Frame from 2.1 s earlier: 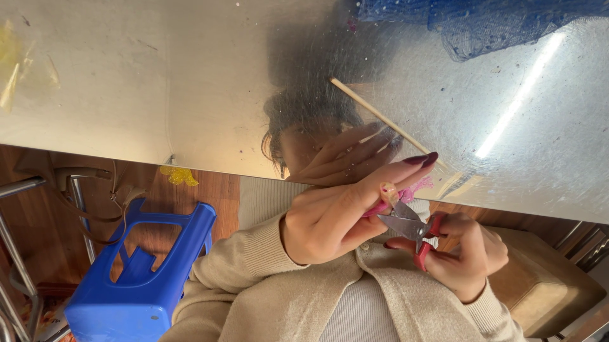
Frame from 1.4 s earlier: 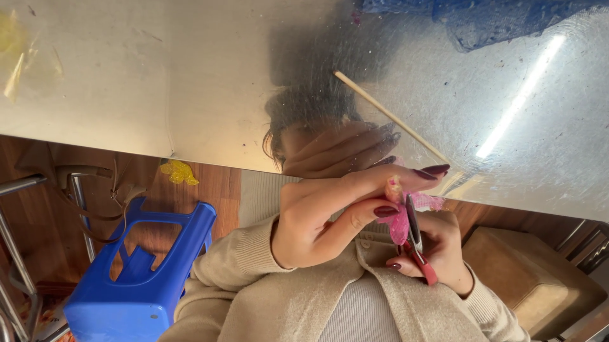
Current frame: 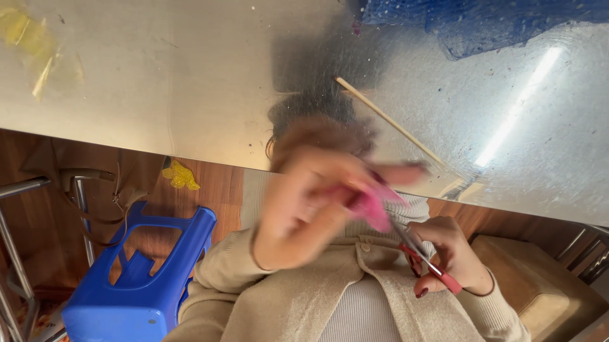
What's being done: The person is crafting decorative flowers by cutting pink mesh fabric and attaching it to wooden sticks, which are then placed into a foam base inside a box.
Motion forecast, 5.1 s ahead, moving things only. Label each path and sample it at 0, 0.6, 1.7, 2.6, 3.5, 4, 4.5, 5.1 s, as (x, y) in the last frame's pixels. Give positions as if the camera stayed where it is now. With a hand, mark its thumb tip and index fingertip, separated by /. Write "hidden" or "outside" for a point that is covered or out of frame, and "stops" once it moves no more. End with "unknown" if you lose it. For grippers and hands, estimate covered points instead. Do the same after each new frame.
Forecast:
red-handled scissors: (419, 254) (433, 268) (415, 250) stops
pink mesh flower: (373, 202) (378, 193) (382, 185) (388, 179) (389, 180) (389, 180) (393, 181) (400, 188)
left hand: (349, 202)/(366, 190) (391, 185)/(409, 157) (366, 171)/(402, 144) (369, 173)/(399, 139) (370, 175)/(396, 139) (372, 175)/(388, 132) (374, 174)/(396, 134) (382, 177)/(411, 156)
right hand: (418, 294)/(417, 267) (419, 295)/(418, 270) (405, 284)/(404, 258) (403, 278)/(409, 259) (403, 280)/(407, 260) (399, 276)/(404, 257) (402, 279)/(406, 260) (403, 279)/(403, 255)

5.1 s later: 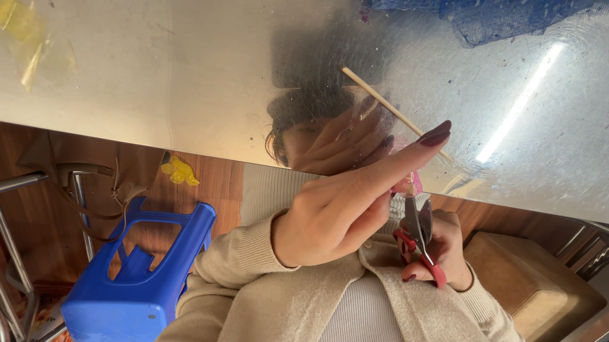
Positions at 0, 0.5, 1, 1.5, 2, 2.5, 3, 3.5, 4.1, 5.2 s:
pink mesh flower: (407, 184) (406, 184) (399, 187) (391, 186) (401, 192) (401, 186) (404, 195) (407, 184) (391, 197) (404, 194)
left hand: (388, 173)/(421, 151) (387, 175)/(419, 149) (383, 191)/(422, 147) (373, 191)/(405, 211) (384, 157)/(422, 151) (389, 158)/(424, 146) (399, 191)/(421, 164) (401, 176)/(407, 131) (386, 198)/(391, 167) (388, 184)/(414, 162)
right hand: (407, 278)/(406, 253) (400, 273)/(405, 250) (400, 279)/(403, 250) (425, 295)/(414, 260) (424, 293)/(413, 261) (417, 288)/(411, 261) (414, 283)/(412, 263) (402, 283)/(408, 252) (424, 294)/(411, 263) (421, 290)/(412, 263)

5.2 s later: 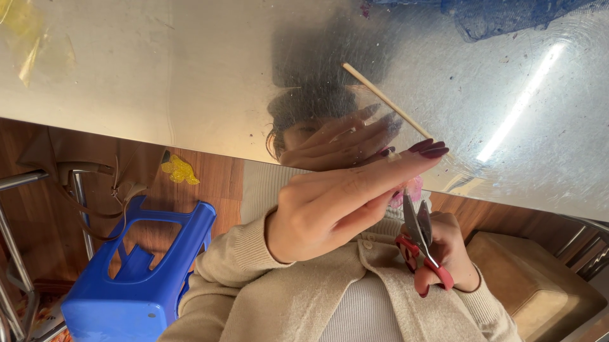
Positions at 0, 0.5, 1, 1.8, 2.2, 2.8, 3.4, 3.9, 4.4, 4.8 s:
red-handled scissors: (422, 247) (421, 244) (421, 244) (450, 255) (456, 250) (458, 248) (455, 242) (450, 237) (451, 243) (450, 244)
pink mesh flower: (406, 191) (407, 190) (404, 185) (361, 203) (355, 214) (369, 224) (385, 223) (386, 216) (369, 222) (372, 223)
left hand: (390, 182)/(416, 159) (404, 183)/(415, 152) (387, 175)/(397, 144) (379, 218)/(409, 183) (365, 224)/(384, 210) (369, 216)/(401, 217) (362, 208)/(395, 211) (378, 193)/(382, 208) (375, 215)/(395, 204) (354, 207)/(385, 211)
right hand: (422, 288)/(413, 261) (410, 284)/(410, 255) (409, 282)/(414, 251) (429, 290)/(435, 280) (437, 255)/(475, 241) (450, 244)/(482, 238) (486, 244)/(482, 235) (469, 230)/(482, 237) (484, 244)/(482, 240) (469, 241)/(479, 241)

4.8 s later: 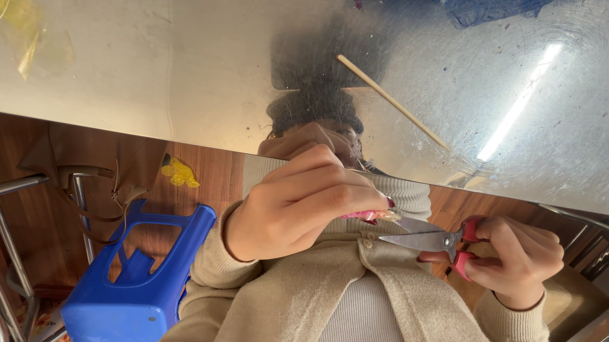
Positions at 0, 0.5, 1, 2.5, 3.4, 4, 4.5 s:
pink mesh flower: (369, 216) (377, 223) (380, 222) (349, 211) (380, 207) stops
left hand: (352, 199)/(382, 204) (360, 209)/(378, 210) (360, 208)/(378, 210) (374, 212)/(388, 196) (363, 206)/(379, 196) (369, 208)/(374, 200) (372, 204)/(374, 201)
right hand: (468, 237)/(478, 237) (422, 258)/(473, 245) (416, 275)/(468, 250) (426, 249)/(473, 238) (423, 246)/(468, 238) (447, 232)/(480, 239) (433, 238)/(485, 240)

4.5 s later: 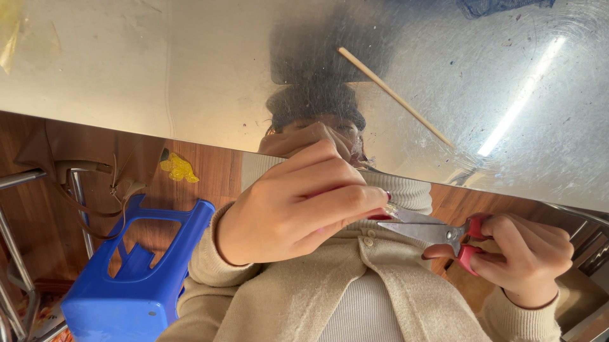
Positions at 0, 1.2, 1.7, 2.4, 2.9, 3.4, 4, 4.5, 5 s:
red-handled scissors: (451, 235) (454, 244) (451, 244) (450, 243) (460, 244) (469, 253) (465, 243) stops
pink mesh flower: (384, 211) (338, 241) (332, 244) (330, 245) (343, 237) (354, 220) (351, 218) (353, 218) (361, 217)
left hand: (375, 206)/(377, 203) (368, 204)/(387, 210) (371, 215)/(388, 218) (364, 214)/(386, 220) (347, 192)/(396, 202) (362, 204)/(384, 209) (356, 202)/(384, 209) (360, 200)/(384, 208) (361, 199)/(353, 203)
right hand: (435, 237)/(488, 239) (455, 243)/(490, 243) (443, 247)/(486, 245) (423, 259)/(482, 249) (430, 253)/(483, 240) (453, 259)/(492, 240) (450, 244)/(494, 243) (459, 243)/(495, 245) (441, 243)/(495, 245)

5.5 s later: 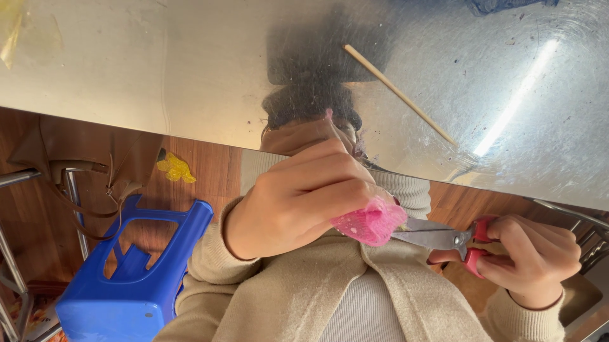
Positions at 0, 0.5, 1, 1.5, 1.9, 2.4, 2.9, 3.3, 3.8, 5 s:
red-handled scissors: (459, 240) (459, 242) (456, 242) (455, 246) (453, 247) (451, 243) (455, 243) (458, 243) (459, 238) (497, 219)
pink mesh flower: (371, 221) (370, 222) (369, 219) (370, 223) (371, 225) (370, 225) (377, 211) (345, 181) (357, 182) (355, 193)
left hand: (370, 189)/(364, 206) (369, 201)/(380, 197) (359, 193)/(369, 204) (365, 194)/(377, 204) (366, 199)/(375, 209) (371, 201)/(375, 208) (359, 198)/(384, 185) (366, 185)/(366, 165) (380, 201)/(396, 176) (369, 185)/(385, 180)
right hand: (481, 230)/(503, 248) (455, 236)/(493, 243) (451, 242)/(496, 245) (434, 258)/(492, 250) (430, 260)/(493, 253) (426, 263)/(490, 252) (429, 276)/(484, 251) (431, 271)/(484, 248) (435, 243)/(485, 239) (464, 234)/(512, 228)

